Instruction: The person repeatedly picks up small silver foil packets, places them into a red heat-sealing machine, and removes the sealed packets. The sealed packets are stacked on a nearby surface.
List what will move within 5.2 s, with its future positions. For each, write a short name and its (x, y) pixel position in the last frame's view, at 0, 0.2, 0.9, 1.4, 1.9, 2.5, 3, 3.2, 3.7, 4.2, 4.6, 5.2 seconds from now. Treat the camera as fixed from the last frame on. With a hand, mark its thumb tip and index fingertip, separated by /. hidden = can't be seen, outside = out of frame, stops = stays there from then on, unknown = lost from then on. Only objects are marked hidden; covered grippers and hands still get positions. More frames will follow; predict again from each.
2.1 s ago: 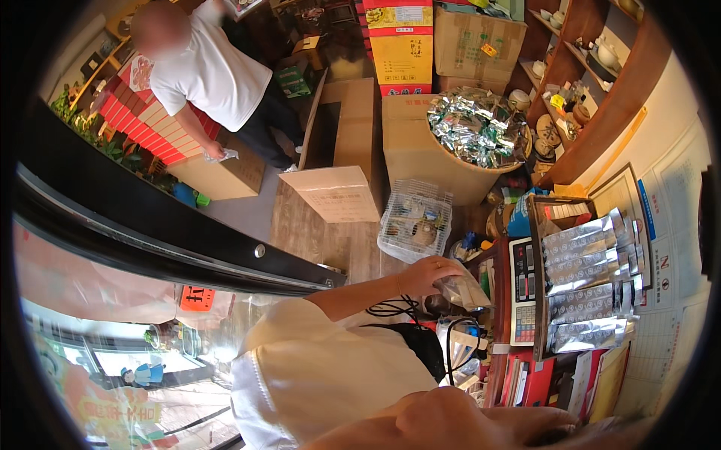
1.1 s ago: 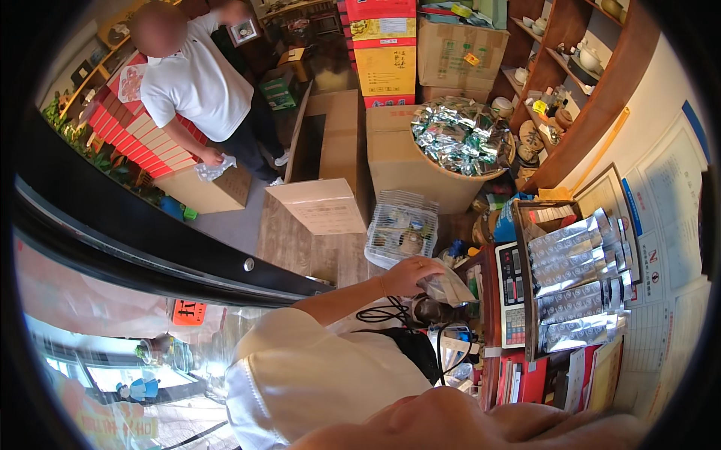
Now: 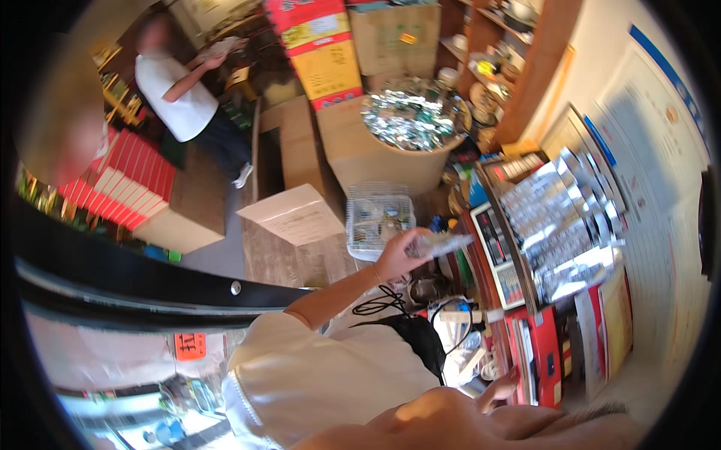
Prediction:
silver foil packet: (442, 243) (444, 217) (501, 267) (474, 220) (525, 216) (615, 289) (618, 282) stops
silver foil packet: (577, 273) (577, 273) (577, 273) (577, 273) (577, 273) (577, 273) (577, 274) (573, 283) (577, 300) (531, 368) (519, 390) (503, 391)
left hand: (426, 258)/(425, 235) (444, 239)/(441, 222) (494, 247)/(505, 260) (463, 230)/(469, 226) (482, 209)/(496, 197) (469, 218)/(476, 212) (478, 217)/(484, 213) (476, 214)/(482, 210) (553, 294)/(571, 278) (546, 355)/(549, 351) (535, 379)/(538, 376) (519, 385)/(524, 379)
right hand: (514, 370)/(520, 365) (510, 369)/(510, 375) (478, 302)/(503, 288) (470, 254)/(483, 243) (501, 245)/(525, 240) (613, 302)/(613, 304) (597, 274)/(607, 270) (595, 278)/(601, 279) (590, 315)/(596, 315) (534, 383)/(547, 393) (527, 406)/(531, 413) (512, 399)/(516, 399)

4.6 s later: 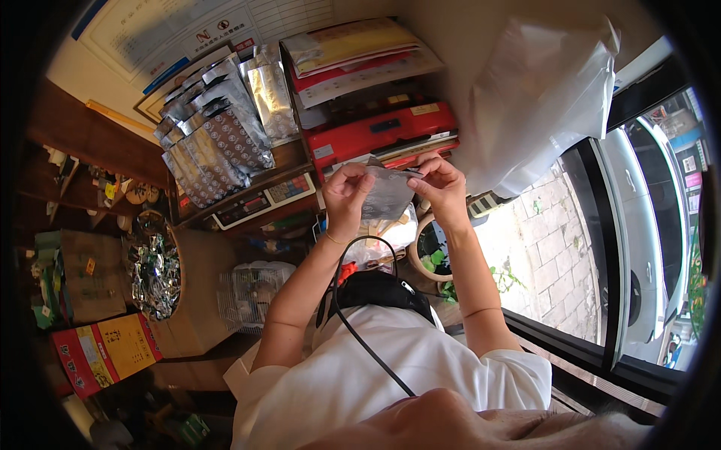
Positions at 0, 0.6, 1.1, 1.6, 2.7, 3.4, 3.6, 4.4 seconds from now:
silver foil packet: (388, 192) (397, 201) (389, 203) (391, 205) (392, 199) (391, 203) stops
left hand: (371, 176)/(368, 172) (388, 187)/(381, 179) (390, 216)/(385, 201) (396, 207)/(390, 196) (394, 204)/(389, 193) (393, 207)/(387, 194) (393, 209)/(388, 197) (394, 213)/(392, 203)
right hand: (409, 183)/(419, 176) (408, 191)/(409, 185) (387, 177)/(389, 176) (384, 169)/(392, 162) (390, 124)/(398, 105) (395, 128)/(403, 107) stops

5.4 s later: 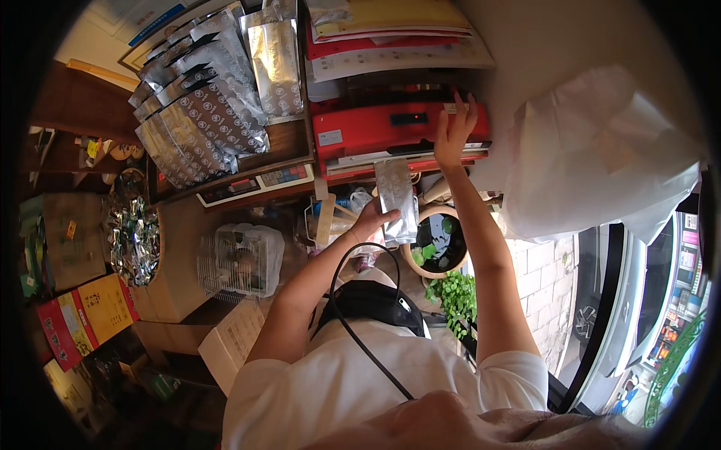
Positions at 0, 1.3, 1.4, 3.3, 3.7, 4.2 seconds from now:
silver foil packet: (395, 200) (390, 2) (371, 3) (353, 7) hidden hidden
silver foil packet: (225, 118) (225, 118) (225, 118) (374, 228) (419, 235) (422, 234)
left hand: (398, 212)/(397, 195) (238, 249)/(247, 236) (235, 252)/(243, 240) (362, 245)/(339, 199) (397, 225)/(389, 219) (409, 239)/(395, 196)
right hand: (441, 111)/(458, 94) (386, 3)/(392, 5) (374, 4)/(382, 5) (390, 221)/(407, 221) (438, 232)/(451, 222) (428, 222)/(426, 211)

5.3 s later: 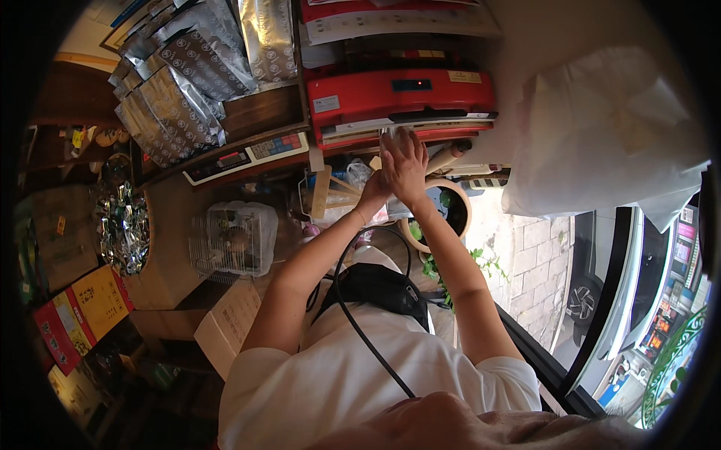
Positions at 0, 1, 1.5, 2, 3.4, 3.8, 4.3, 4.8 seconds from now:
silver foil packet: (394, 174) (400, 173) (399, 174) (396, 171) (408, 180) (411, 199) (389, 204) (363, 150)
left hand: (399, 182)/(393, 173) (400, 180)/(395, 170) (399, 180)/(394, 173) (398, 182)/(393, 170) (406, 207)/(401, 179) (395, 214)/(391, 183) (358, 186)/(361, 184) (376, 190)/(364, 158)
right hand: (388, 154)/(389, 136) (418, 82)/(433, 64) (421, 86)/(437, 68) (423, 90)/(440, 68) (469, 156)/(465, 139) (435, 199)/(443, 179) (443, 229)/(452, 231) (418, 220)/(447, 165)

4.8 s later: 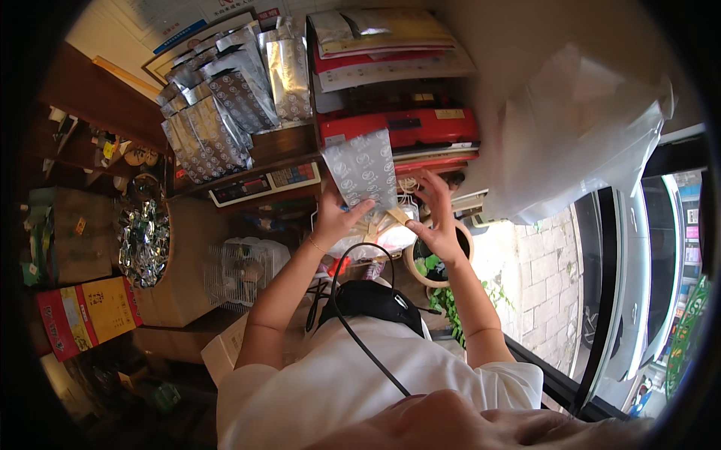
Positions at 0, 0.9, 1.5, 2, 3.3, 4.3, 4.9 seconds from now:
silver foil packet: (363, 171) (395, 21) (402, 29) stops
silver foil packet: (216, 133) (216, 133) (217, 135) (212, 142) (391, 203) (396, 211) (396, 209)
left hand: (372, 200)/(363, 175) (258, 167)/(254, 156) (211, 156)/(195, 140) (219, 162)/(195, 140) (382, 189)/(375, 191) (392, 198)/(390, 194) (390, 195)/(389, 192)
right hand: (407, 222)/(427, 177) (399, 23)/(405, 16) (217, 119)/(202, 98) (194, 138)/(190, 135) (402, 188)/(407, 186) (391, 169)/(399, 169) (394, 173)/(392, 163)

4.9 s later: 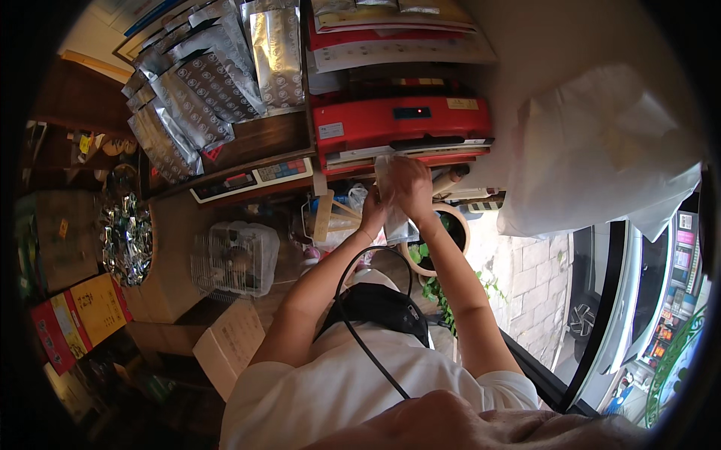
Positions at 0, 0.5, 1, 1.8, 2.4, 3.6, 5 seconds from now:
silver foil packet: (397, 205) (395, 200) (395, 200) (393, 196) (395, 194) (476, 43) outside
left hand: (390, 189)/(388, 185) (390, 187)/(388, 187) (389, 190)/(388, 190) (390, 194)/(387, 187) (391, 195)/(387, 187) (343, 188)/(355, 180) (196, 153)/(150, 160)
right hand: (398, 170)/(396, 158) (414, 104)/(429, 87) (418, 111)/(433, 93) (423, 115)/(438, 96) (421, 113)/(433, 96) (482, 60)/(480, 54) (210, 162)/(203, 156)

